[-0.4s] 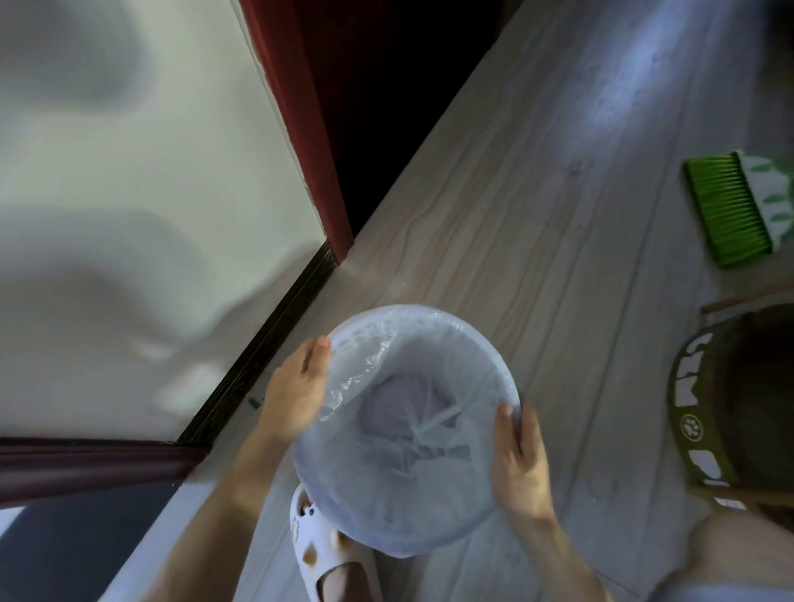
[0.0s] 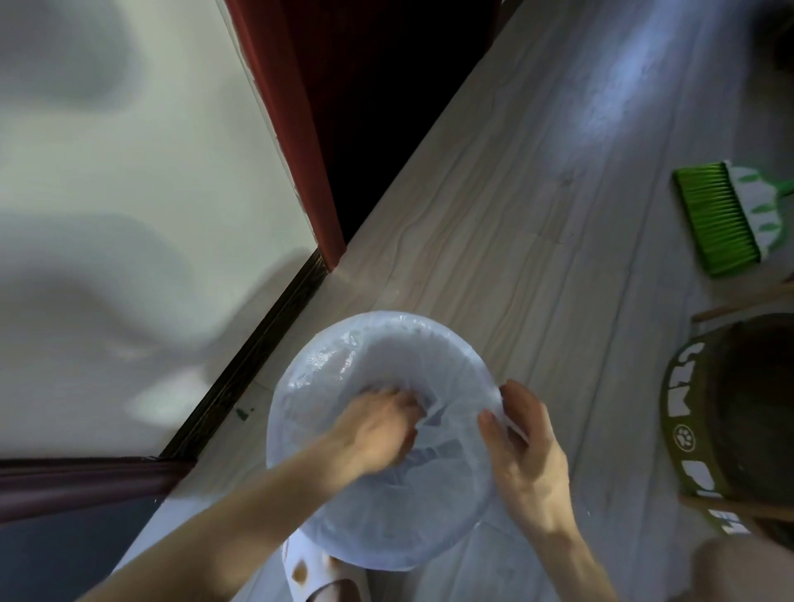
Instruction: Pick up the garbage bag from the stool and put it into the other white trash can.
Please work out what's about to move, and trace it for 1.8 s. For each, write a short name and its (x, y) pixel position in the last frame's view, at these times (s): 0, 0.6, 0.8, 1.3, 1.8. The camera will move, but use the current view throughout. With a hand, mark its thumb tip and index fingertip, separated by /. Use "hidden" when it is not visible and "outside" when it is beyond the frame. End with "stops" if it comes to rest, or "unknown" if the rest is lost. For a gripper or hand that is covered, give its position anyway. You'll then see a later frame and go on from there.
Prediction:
white plastic trash can: (387, 439) (381, 432) (383, 430) (375, 413) (317, 374)
translucent white garbage bag: (392, 437) (382, 434) (393, 432) (378, 414) (321, 378)
left hand: (413, 429)/(422, 411) (409, 448)/(420, 415) (401, 397)/(409, 379) (266, 390)/(276, 380) (211, 386)/(215, 374)
right hand: (482, 417)/(504, 388) (481, 435)/(502, 381) (473, 422)/(502, 370) (464, 401)/(477, 350) (406, 372)/(411, 326)

